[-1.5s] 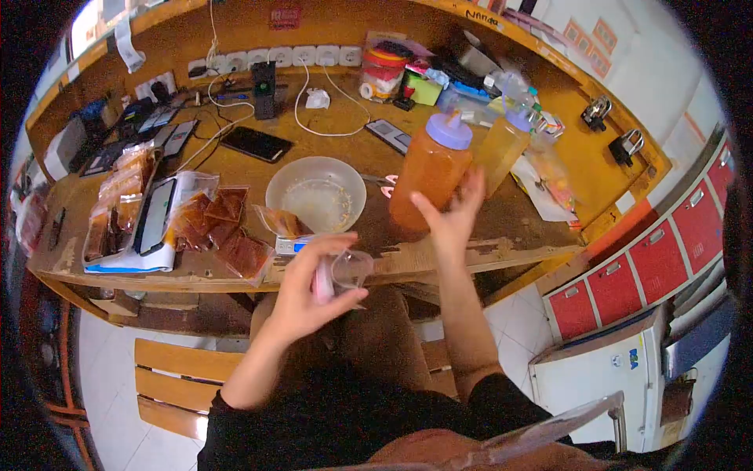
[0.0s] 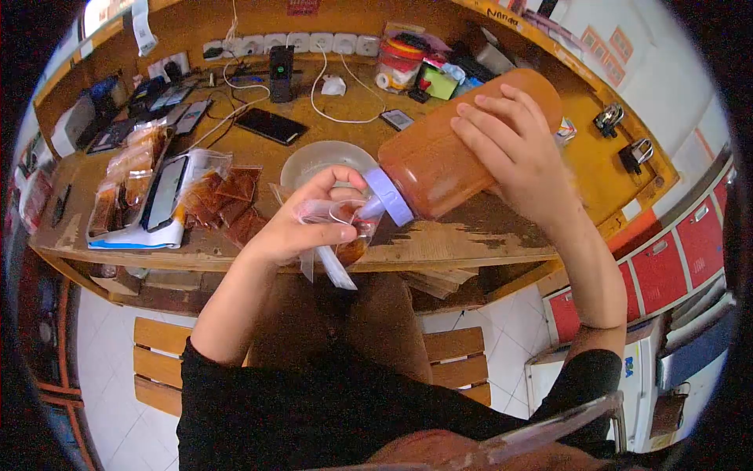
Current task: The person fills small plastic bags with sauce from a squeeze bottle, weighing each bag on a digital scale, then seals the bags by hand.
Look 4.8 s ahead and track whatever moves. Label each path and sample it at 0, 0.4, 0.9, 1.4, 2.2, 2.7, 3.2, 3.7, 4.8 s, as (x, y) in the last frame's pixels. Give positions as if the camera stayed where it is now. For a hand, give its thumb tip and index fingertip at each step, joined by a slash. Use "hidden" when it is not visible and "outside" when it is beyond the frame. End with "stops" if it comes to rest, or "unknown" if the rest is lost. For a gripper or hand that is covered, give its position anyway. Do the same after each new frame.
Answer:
orange sauce squeeze bottle with purple cap: (459, 151) (426, 162) (451, 164) stops
small clear sauce bag: (351, 235) (365, 192) (387, 175) (381, 180) (368, 181) (355, 183) stops
small clear sauce bag: (278, 195) (278, 195) (278, 195) (278, 195) (336, 202) (343, 225) (345, 237) (336, 259) (235, 202)
bundle of empty plastic zip bags: (322, 241) (333, 211) (375, 185) (370, 191) (301, 198) (294, 232) (294, 245) (306, 288) (205, 227)
left hand: (351, 238)/(362, 181) (364, 202)/(363, 153) (370, 190)/(374, 160) (369, 196)/(371, 164) (303, 205)/(309, 186) (328, 226)/(324, 219) (325, 230)/(322, 228) (332, 261)/(324, 260) (213, 211)/(211, 206)
right hand: (482, 155)/(461, 121) (435, 196)/(450, 132) (434, 179)/(454, 148) (433, 179)/(452, 148) (345, 223)/(362, 175) (345, 218)/(345, 208) (362, 219)/(349, 216) (341, 256)/(340, 254) (275, 141)/(276, 117)

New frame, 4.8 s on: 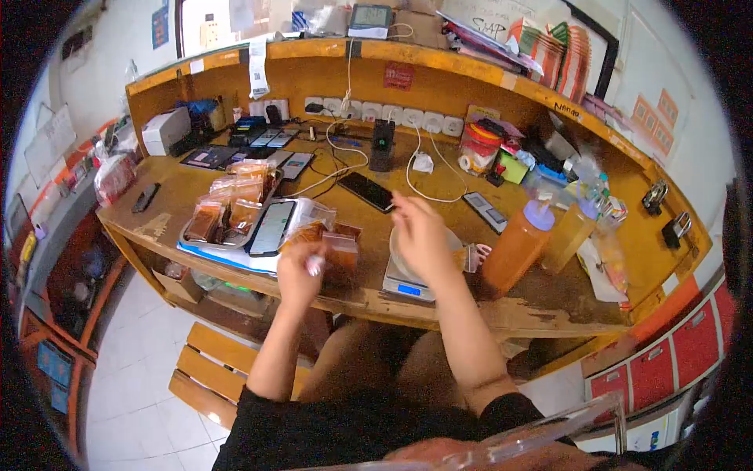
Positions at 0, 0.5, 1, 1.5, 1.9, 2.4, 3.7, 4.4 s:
small clear sauce bag: (466, 258) (468, 262) (491, 294) (461, 324) (456, 321) (458, 329) (441, 344) (453, 323)
bundle of empty plastic zip bags: (314, 266) (345, 286) (390, 311) (397, 327) (395, 326) (394, 335) (395, 355) (403, 347)
left hand: (324, 255)/(323, 251) (368, 273)/(357, 261) (417, 308)/(411, 280) (419, 331)/(421, 319) (416, 322)/(415, 317) (418, 323)/(412, 325) (406, 349)/(428, 314) (418, 329)/(413, 330)
right hand: (394, 214)/(396, 195) (463, 271)/(476, 254) (466, 287)/(468, 280) (451, 320)/(458, 304) (441, 324)/(438, 320) (445, 327)/(441, 323) (422, 345)/(426, 335) (428, 338)/(433, 335)

